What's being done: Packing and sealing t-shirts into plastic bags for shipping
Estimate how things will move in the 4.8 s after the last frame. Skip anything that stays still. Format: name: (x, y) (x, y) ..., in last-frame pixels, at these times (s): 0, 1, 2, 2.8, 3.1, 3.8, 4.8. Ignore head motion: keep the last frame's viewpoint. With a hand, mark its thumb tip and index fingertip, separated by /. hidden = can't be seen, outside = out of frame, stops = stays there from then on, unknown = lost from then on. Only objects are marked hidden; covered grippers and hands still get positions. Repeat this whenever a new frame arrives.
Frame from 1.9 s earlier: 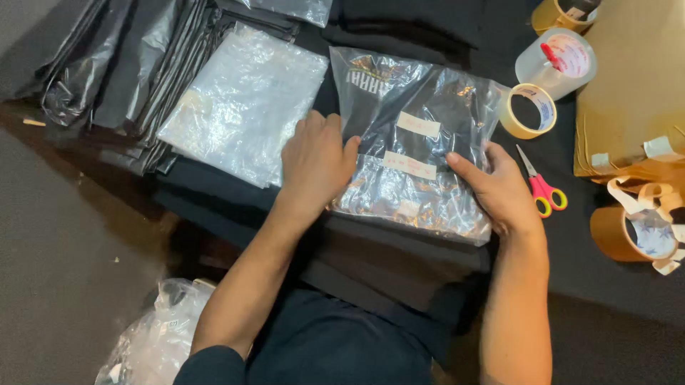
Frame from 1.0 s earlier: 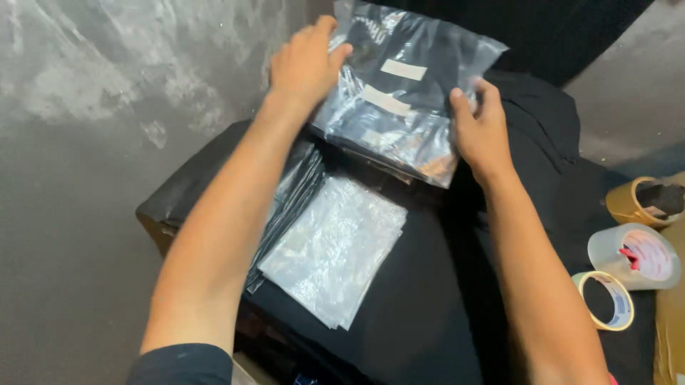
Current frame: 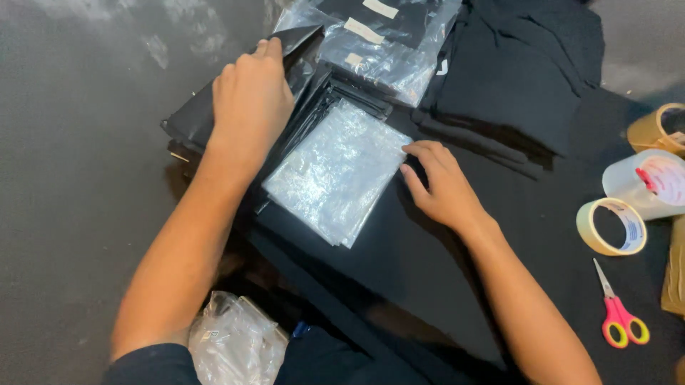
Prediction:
folded black plastic bag: (219, 102) (249, 99) stops
clear plastic bag with tape label: (337, 171) (337, 162) (451, 158) (442, 184) (444, 173) (429, 169) (459, 210)
left hand: (266, 75)/(269, 56) (383, 189)/(365, 144) (423, 145)/(441, 113) (437, 176)/(457, 168) (410, 141)/(432, 134) (344, 111)/(358, 99) (459, 221)/(459, 214)
right hand: (404, 169)/(404, 150) (427, 173)/(427, 159) (458, 164)/(519, 129) (488, 187)/(513, 155) (500, 190)/(506, 185) (488, 255)/(495, 254) (487, 228)/(487, 204)

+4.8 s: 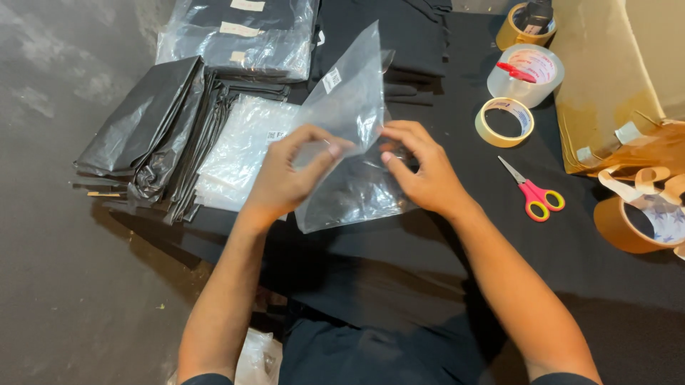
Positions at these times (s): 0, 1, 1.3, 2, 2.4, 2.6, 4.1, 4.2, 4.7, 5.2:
clear plastic bag with tape label: (348, 144) (347, 155) (319, 171) (319, 167) (320, 164) (316, 150) (302, 69) (309, 95) (317, 120) (317, 120)
plain black folded t-shirt: (396, 32) (396, 32) (396, 32) (396, 32) (396, 32) (396, 32) outside (376, 2) (366, 1) (368, 78)
left hand: (343, 150)/(344, 146) (221, 129)/(220, 127) (236, 144)/(190, 118) (359, 95)/(381, 112) (407, 154)/(407, 133) (422, 168)/(420, 144) (412, 129)/(421, 114) (399, 124)/(409, 115) (438, 131)/(434, 142) (354, 80)/(373, 85)
right hand: (386, 155)/(378, 134) (455, 236)/(426, 222) (448, 221)/(433, 219) (441, 220)/(424, 200) (432, 196)/(417, 179) (401, 87)/(393, 76) (373, 72)/(366, 24) (377, 68)/(369, 28) (364, 62)/(363, 51) (366, 124)/(359, 107)

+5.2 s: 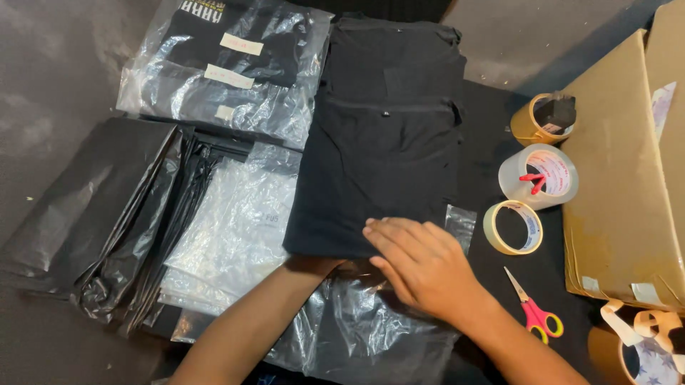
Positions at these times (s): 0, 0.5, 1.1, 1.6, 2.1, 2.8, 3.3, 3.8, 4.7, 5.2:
clear plastic bag with tape label: (326, 294) (326, 294) (326, 294) (326, 294) (326, 294) (302, 333) outside outside (304, 292) (313, 279)
plain black folded t-shirt: (375, 176) (369, 203) (371, 214) (358, 299) (395, 267) (500, 237) (487, 295) (468, 253) (456, 256) (526, 293)
left hand: (357, 169)/(377, 173) (383, 173)/(397, 172) (399, 217)/(414, 192) (390, 272)/(406, 274) (390, 232)/(404, 219) (417, 303)/(415, 273) (426, 372)/(420, 329) outside/(415, 358) (242, 218)/(220, 202) (313, 162)/(324, 159)
right hand: (372, 257)/(365, 231) (434, 288)/(400, 246) (446, 272)/(419, 230) (416, 278)/(422, 278) (469, 256)/(427, 250) (510, 232)/(504, 239) (495, 278)/(468, 272) (474, 227)/(458, 222) (449, 238)/(450, 229) (561, 281)/(509, 265)

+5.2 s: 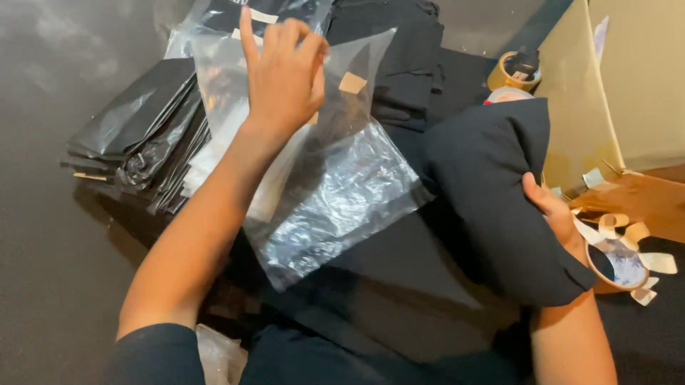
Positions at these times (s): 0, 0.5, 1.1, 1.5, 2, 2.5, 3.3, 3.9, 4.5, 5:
clear plastic bag with tape label: (310, 155) (342, 133) (330, 127) (327, 132) (299, 129) (321, 125) (338, 129) (338, 131) (346, 129) (324, 117)
plain black folded t-shirt: (503, 198) (494, 200) (474, 197) (470, 161) (397, 115) (453, 149) (457, 160) (443, 253) (407, 199) (380, 178)
left hand: (311, 62)/(320, 57) (331, 39)/(332, 9) (352, 211)/(353, 186) (347, 212)/(346, 194) (343, 203)/(340, 201) (337, 185)/(337, 185) (362, 206)/(345, 175) (341, 178)/(346, 150) (328, 180)/(361, 151) (332, 174)/(375, 150)
right hand: (530, 177)/(490, 184) (523, 180)/(485, 187) (487, 188)/(479, 167) (486, 158)/(475, 141) (430, 117)/(439, 113) (459, 136)/(461, 124) (459, 160)/(460, 148) (436, 251)/(443, 251) (432, 240)/(412, 203) (393, 194)/(392, 174)

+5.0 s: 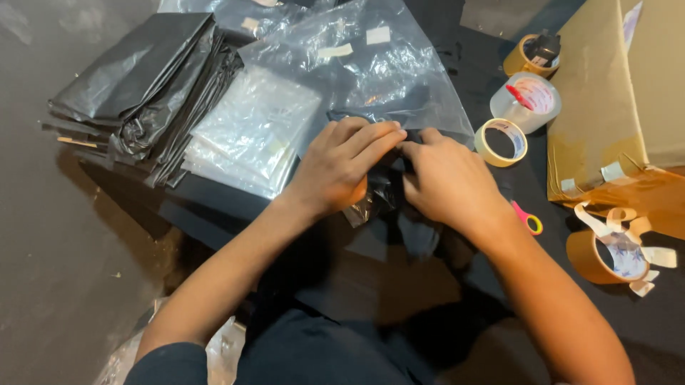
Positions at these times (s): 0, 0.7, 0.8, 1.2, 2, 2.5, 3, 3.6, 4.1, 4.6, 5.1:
clear plastic bag with tape label: (359, 91) (335, 76) (333, 78) (334, 129) (350, 126) (344, 143) (344, 142) (342, 141) (390, 180) (382, 196) (385, 194)
plain black folded t-shirt: (396, 160) (369, 134) (372, 144) (373, 173) (331, 115) (323, 125) (326, 118) (330, 121) (388, 158) (386, 168) (387, 162)
left hand: (352, 154)/(402, 130) (333, 136)/(290, 96) (325, 144)/(285, 102) (324, 206)/(335, 169) (323, 211)/(341, 177) (346, 221)/(355, 189) (338, 236)/(353, 204) (339, 237)/(343, 215) (326, 248)/(334, 242) (368, 166)/(367, 138) (389, 127)/(374, 97)
right hand: (409, 178)/(408, 157) (388, 140)/(383, 114) (393, 152)/(386, 121) (400, 205)/(395, 180) (344, 112)/(330, 91) (343, 184)/(331, 145) (330, 166)/(325, 134) (416, 184)/(423, 140) (417, 280)/(453, 241) (432, 158)/(435, 120) (414, 137)/(426, 103)

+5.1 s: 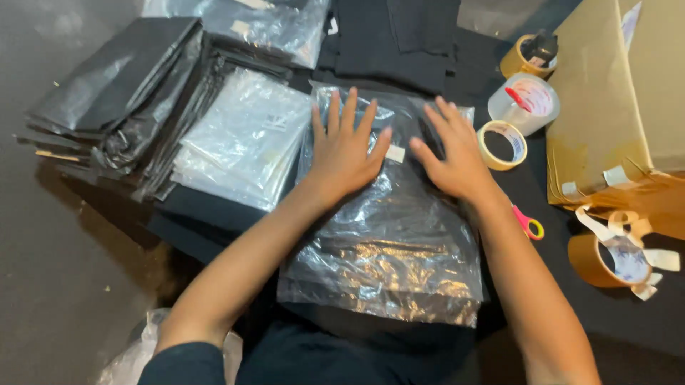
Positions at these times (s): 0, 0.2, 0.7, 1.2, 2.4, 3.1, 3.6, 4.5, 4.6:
clear plastic bag with tape label: (385, 203) (387, 207) (387, 205) (385, 203) (386, 192) (387, 185) (389, 177) stops
left hand: (388, 135)/(372, 104) (392, 129)/(380, 96) (379, 139)/(376, 111) (292, 236)/(316, 227) (301, 268)/(311, 255) (291, 259)/(302, 260) (302, 204)/(310, 216) (308, 198)/(299, 191) (309, 198)/(297, 173)
right hand: (414, 145)/(426, 109) (396, 144)/(408, 106) (400, 151)/(413, 112) (485, 252)/(453, 229) (471, 293)/(455, 277) (481, 284)/(462, 283) (485, 233)/(472, 242) (457, 221)/(466, 235) (455, 221)/(466, 231)

